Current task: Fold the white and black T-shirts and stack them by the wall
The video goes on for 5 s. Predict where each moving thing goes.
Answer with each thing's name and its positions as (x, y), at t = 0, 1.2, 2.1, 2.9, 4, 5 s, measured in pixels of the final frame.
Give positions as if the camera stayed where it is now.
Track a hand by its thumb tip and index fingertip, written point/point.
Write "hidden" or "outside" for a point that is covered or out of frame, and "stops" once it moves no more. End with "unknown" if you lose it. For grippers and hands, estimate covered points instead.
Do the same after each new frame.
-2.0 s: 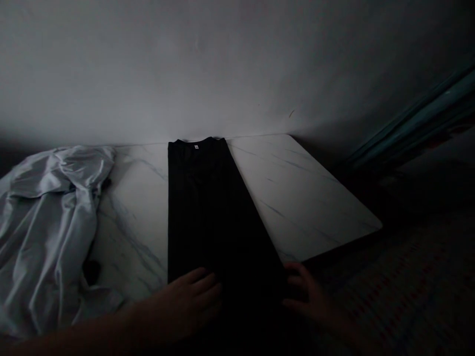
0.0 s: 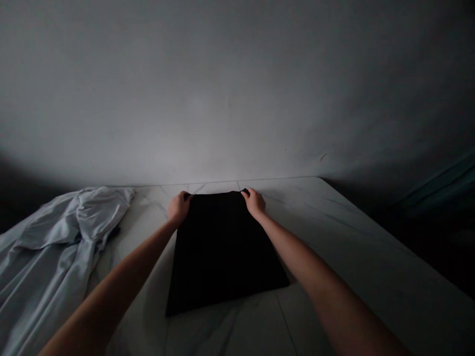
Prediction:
black T-shirt: (221, 247) (222, 241) (226, 259) (227, 268) (242, 312) (237, 294)
right hand: (243, 192)/(245, 193) (237, 212)/(241, 200) (274, 264)/(277, 259) (278, 273)/(288, 277) (279, 255)/(291, 266) (260, 223)/(267, 214)

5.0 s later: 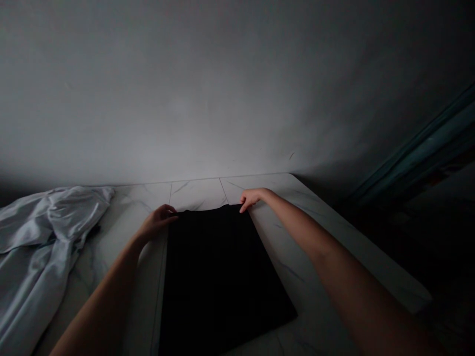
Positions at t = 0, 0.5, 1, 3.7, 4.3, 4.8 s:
black T-shirt: (219, 272) (221, 273) (217, 269) (289, 201) stops
white T-shirt with dark lettering: (43, 252) (43, 252) (43, 252) (43, 252) outside hidden
left hand: (179, 218)/(175, 215) (180, 218)/(176, 214) (183, 219)/(176, 216) (164, 223)/(172, 215) (7, 243)/(33, 234) outside
right hand: (240, 213)/(245, 205) (239, 207)/(243, 203) (237, 219)/(247, 222) (242, 245)/(236, 232) unknown

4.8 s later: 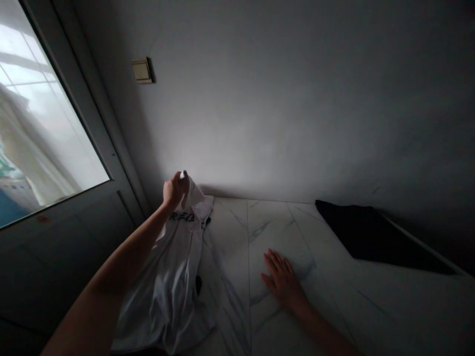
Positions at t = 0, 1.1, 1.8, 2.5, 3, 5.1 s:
white T-shirt with dark lettering: (171, 272) (232, 276) (249, 292) (260, 244) (327, 196) (296, 223)
left hand: (183, 179)/(184, 183) (312, 305)/(305, 308) (269, 259)/(265, 246) (223, 139)/(229, 138) unknown
right hand: (262, 273)/(262, 256) (293, 255)/(285, 251) (281, 266)/(278, 253) (333, 168)/(333, 175) outside (355, 185)/(349, 195)

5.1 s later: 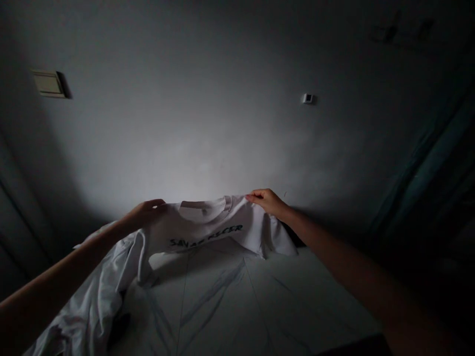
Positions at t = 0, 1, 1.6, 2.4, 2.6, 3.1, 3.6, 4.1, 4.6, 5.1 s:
white T-shirt with dark lettering: (208, 232) (222, 230) (220, 234) (220, 236) stops
left hand: (170, 206)/(163, 212) (213, 221)/(214, 222) (215, 224)/(216, 222) (220, 219)/(215, 218) (212, 212)/(203, 213) (215, 220)/(216, 221) (223, 227)/(217, 225) (219, 224)/(218, 225) (216, 223)/(217, 226) (193, 213)/(190, 215)
right hand: (243, 197)/(247, 203) (244, 220)/(230, 218) (231, 223)/(228, 223) (238, 217)/(230, 217) (240, 214)/(233, 214) (225, 220)/(222, 221) (226, 222)/(222, 221) (225, 224)/(222, 226) (221, 230)/(222, 227) (236, 221)/(237, 218)

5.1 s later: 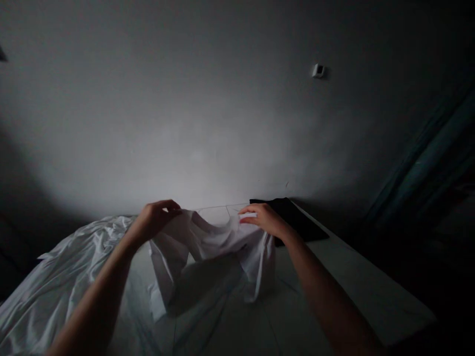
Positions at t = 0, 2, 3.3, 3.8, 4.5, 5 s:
white T-shirt with dark lettering: (214, 242) outside (208, 269) (206, 264) (206, 254) (206, 252)
left hand: (183, 214)/(180, 216) (132, 268)/(128, 273) (181, 212)/(179, 212) (185, 223)/(182, 217) (175, 255)/(175, 249) (135, 309)/(132, 298)
right hand: (237, 220)/(238, 217) (274, 248)/(276, 250) (236, 210)/(238, 212) (234, 209)/(231, 207) (248, 222)/(245, 221) (273, 278)/(276, 271)

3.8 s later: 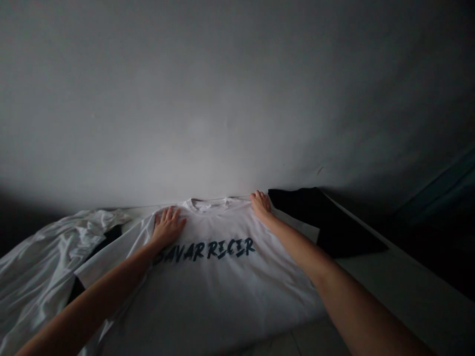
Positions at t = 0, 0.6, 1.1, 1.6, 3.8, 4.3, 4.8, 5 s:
white T-shirt with dark lettering: (212, 272) (212, 269) (212, 271) (211, 245) outside outside (214, 322) (212, 305)
left hand: (184, 220)/(181, 210) (167, 276)/(168, 262) outside/(99, 348) (111, 266)/(110, 261) unknown
right hand: (248, 201)/(243, 199) (273, 227)/(268, 223) (319, 323)/(319, 305) (298, 234)/(299, 239) outside outside (251, 205)/(248, 205) (240, 205)/(240, 203)

